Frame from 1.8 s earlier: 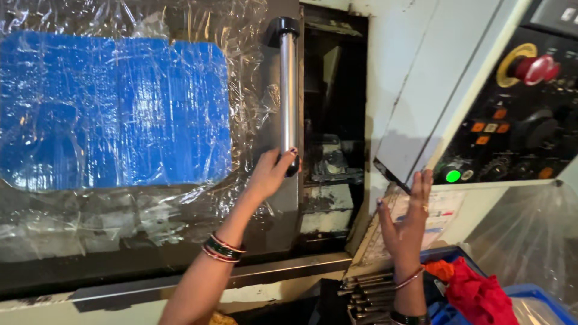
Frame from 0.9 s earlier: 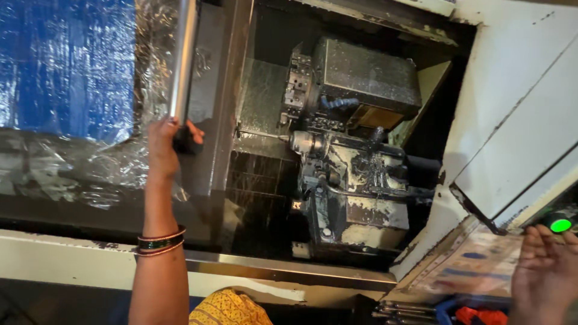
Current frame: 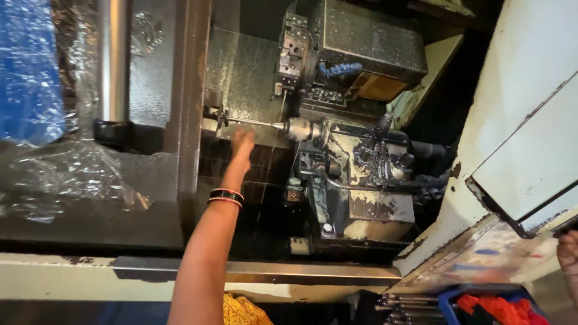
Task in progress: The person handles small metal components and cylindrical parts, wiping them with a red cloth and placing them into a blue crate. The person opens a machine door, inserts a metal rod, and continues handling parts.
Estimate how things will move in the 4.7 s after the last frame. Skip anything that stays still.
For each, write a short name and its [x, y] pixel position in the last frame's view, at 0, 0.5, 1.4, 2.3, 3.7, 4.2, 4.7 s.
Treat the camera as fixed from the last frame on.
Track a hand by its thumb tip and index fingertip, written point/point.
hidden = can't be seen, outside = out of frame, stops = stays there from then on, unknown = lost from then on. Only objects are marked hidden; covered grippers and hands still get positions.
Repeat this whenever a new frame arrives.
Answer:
shiny machined steel rod: [253, 123] [255, 123] [399, 318] [429, 297] hidden hidden hidden
cross-shaped metal lathe dog: [222, 117] [224, 118] [398, 309] [449, 305] hidden hidden hidden
left hand: [256, 123]/[252, 120] [244, 108]/[242, 107] [385, 314]/[391, 305] outside/[402, 297] [269, 121]/[262, 118] [271, 115]/[265, 115] [275, 109]/[267, 105]
right hand: [576, 217]/[569, 211] outside outside [419, 304]/[438, 274] unknown

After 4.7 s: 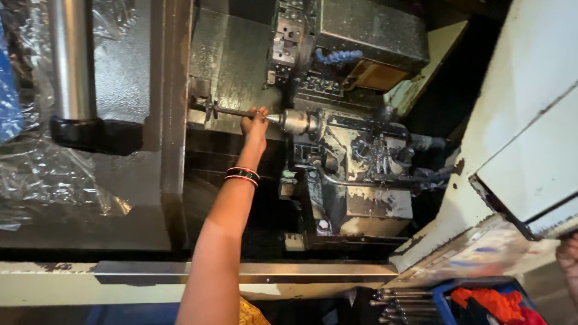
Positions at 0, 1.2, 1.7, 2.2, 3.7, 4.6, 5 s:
sliding machine door with blue window: [68, 122] [68, 122] [68, 122] [181, 166] [300, 177] stops
left hand: [262, 98]/[254, 93] [280, 135]/[276, 122] unknown

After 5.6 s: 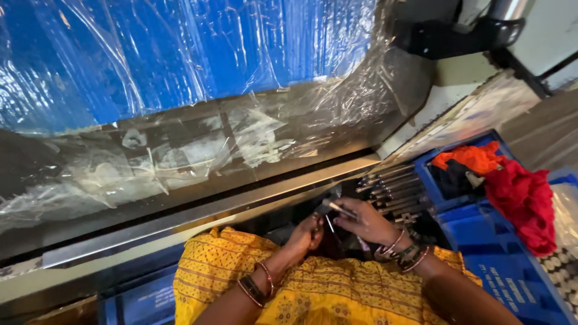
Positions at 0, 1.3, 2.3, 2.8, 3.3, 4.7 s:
shiny machined steel rod: [342, 210] [320, 225] [380, 229] [374, 206] [346, 207] [335, 219]
left hand: [315, 216]/[322, 226] [308, 218]/[318, 219] [299, 214]/[302, 220] [318, 222]/[317, 225] [320, 227]/[320, 228] [329, 228]/[334, 231]
right hand: [336, 221]/[329, 207] [331, 232]/[324, 224] [392, 237]/[394, 230] [375, 228]/[378, 220] [339, 229]/[344, 218] [327, 246]/[336, 215]

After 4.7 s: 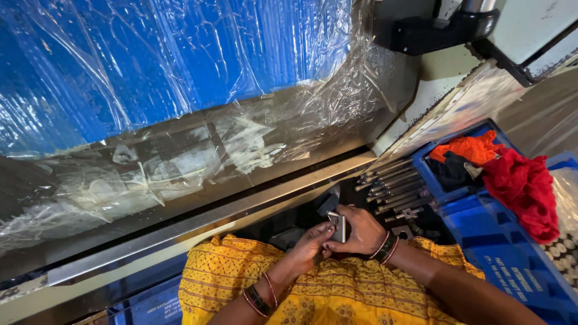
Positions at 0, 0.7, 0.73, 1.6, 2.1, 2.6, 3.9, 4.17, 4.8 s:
shiny machined steel rod: [337, 218] [338, 231] [338, 228] [387, 228] [345, 205] hidden [333, 229] [374, 186] [408, 179]
flat notched metal gauge: [338, 228] [323, 228] [322, 228] [306, 241] [336, 228] [331, 227] [308, 238] [310, 233] [397, 232]
left hand: [331, 227]/[337, 230] [315, 214]/[323, 226] [314, 213]/[322, 225] [305, 210]/[303, 227] [335, 233]/[338, 237] [329, 235]/[331, 233] [307, 212]/[316, 219] [307, 212]/[318, 223] [385, 238]/[392, 230]
right hand: [330, 245]/[337, 214] [334, 231]/[339, 233] [335, 229]/[343, 233] [402, 234]/[399, 228] [341, 222]/[350, 218] [378, 202]/[377, 200] [327, 240]/[320, 229] [362, 198]/[360, 191] [399, 185]/[401, 175]

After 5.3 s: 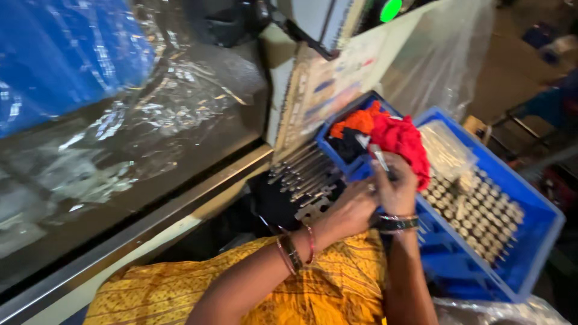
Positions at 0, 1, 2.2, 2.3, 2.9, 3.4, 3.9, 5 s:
shiny machined steel rod: [380, 159] [527, 229] [526, 231] [526, 231] [530, 236] [530, 238] [526, 238] hidden
left hand: [376, 210]/[382, 199] [460, 259]/[474, 221] [466, 255]/[474, 219] [466, 254]/[474, 218] [462, 255]/[469, 223] [457, 259]/[468, 225] [457, 259]/[467, 225] [465, 262]/[471, 228]
right hand: [378, 165]/[381, 158] [532, 220]/[541, 221] [534, 221]/[542, 220] [536, 221]/[544, 219] [538, 221]/[552, 218] [546, 230]/[559, 222] [540, 230]/[549, 224] [535, 233]/[530, 224]

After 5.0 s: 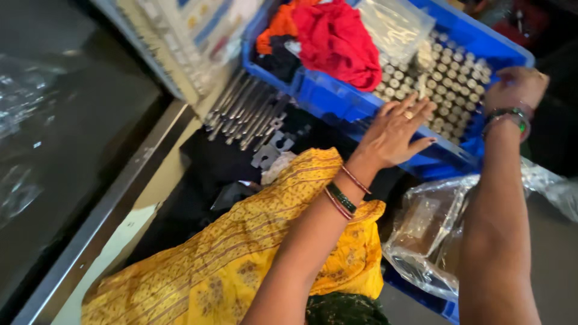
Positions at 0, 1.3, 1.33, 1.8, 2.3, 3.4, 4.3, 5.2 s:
cross-shaped metal lathe dog: [276, 124] [264, 128] [259, 131] [239, 152] stops
dark steel rod: hidden hidden hidden hidden hidden [226, 198] [264, 128] hidden
left hand: [431, 141]/[433, 103] [212, 192]/[203, 173] [212, 192]/[203, 173] [216, 193]/[209, 175] [214, 194]/[206, 175] [237, 200]/[214, 204] [201, 192]/[195, 206] [213, 188]/[215, 192]
right hand: [500, 82]/[494, 73] [279, 126]/[281, 121] [273, 129]/[274, 125] [263, 122]/[261, 119] [290, 124]/[282, 119] [234, 191]/[235, 190] [265, 131]/[263, 126] [251, 138]/[252, 136]

